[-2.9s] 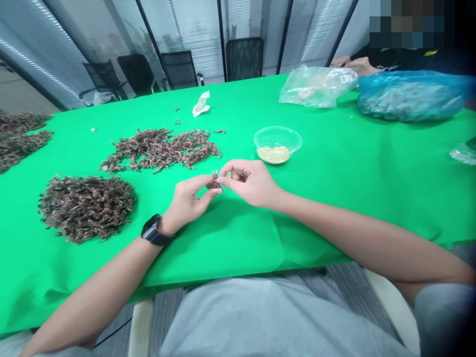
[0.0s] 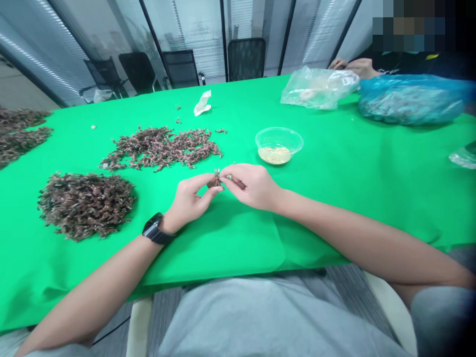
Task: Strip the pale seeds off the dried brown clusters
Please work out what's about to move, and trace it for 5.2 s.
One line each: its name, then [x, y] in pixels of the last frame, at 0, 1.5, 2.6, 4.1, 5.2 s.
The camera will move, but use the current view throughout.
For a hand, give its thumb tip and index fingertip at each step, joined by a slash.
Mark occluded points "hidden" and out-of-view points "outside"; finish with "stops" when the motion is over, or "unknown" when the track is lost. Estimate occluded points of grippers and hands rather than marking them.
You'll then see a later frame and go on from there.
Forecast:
left hand: [223, 189]/[221, 184] [221, 187]/[222, 181] [210, 178]/[211, 182] [214, 186]/[214, 185] [214, 183]/[212, 184]
right hand: [224, 182]/[222, 184] [220, 179]/[232, 180] [222, 186]/[226, 194] [224, 192]/[232, 200] [222, 192]/[232, 199]

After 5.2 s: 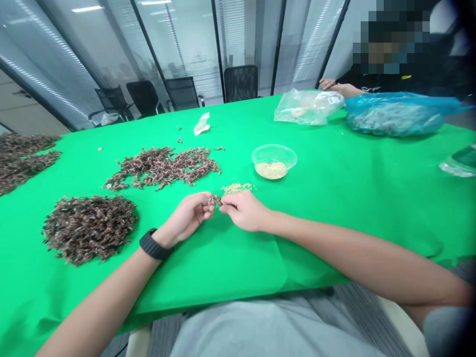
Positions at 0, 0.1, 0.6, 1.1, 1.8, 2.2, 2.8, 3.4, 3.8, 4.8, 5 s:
left hand: [213, 201]/[212, 202] [213, 202]/[211, 202] [216, 203]/[214, 204] [215, 201]/[215, 208] [216, 203]/[215, 211] [215, 201]/[215, 209] [210, 192]/[213, 188] [215, 199]/[215, 201] [216, 207]/[216, 206] [213, 206]/[209, 213] [215, 208]/[212, 213]
right hand: [222, 209]/[232, 216] [223, 209]/[231, 216] [222, 213]/[230, 222] [219, 210]/[225, 219] [219, 213]/[226, 220] [214, 212]/[225, 219] [213, 204]/[220, 210] [219, 205]/[224, 214] [213, 211]/[225, 221] [225, 209]/[229, 213] [224, 210]/[230, 217]

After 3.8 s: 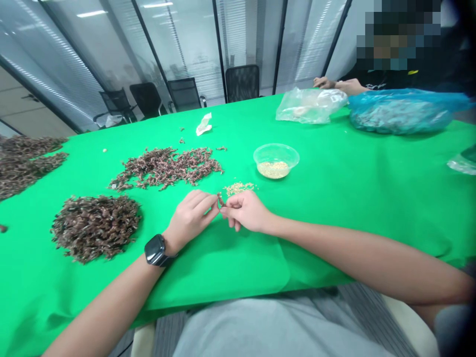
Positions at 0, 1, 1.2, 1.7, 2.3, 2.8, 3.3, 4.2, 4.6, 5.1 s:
dried brown seed cluster: [221, 201] [221, 204] [221, 205] [220, 202] [221, 205] [221, 215] [221, 218] [221, 218] [220, 209] [221, 204]
left hand: [219, 206]/[219, 205] [216, 205]/[212, 213] [217, 207]/[215, 213] [218, 200]/[216, 205] [220, 211]/[215, 211] [217, 226]/[215, 226] [220, 229]/[216, 232] [222, 229]/[217, 233] [218, 210]/[216, 211] [220, 202]/[215, 209]
right hand: [216, 211]/[228, 220] [227, 208]/[231, 212] [226, 209]/[233, 216] [225, 207]/[236, 215] [224, 209]/[228, 217] [225, 219]/[227, 228] [225, 223]/[225, 232] [225, 223]/[225, 232] [226, 212]/[225, 219] [225, 207]/[232, 216]

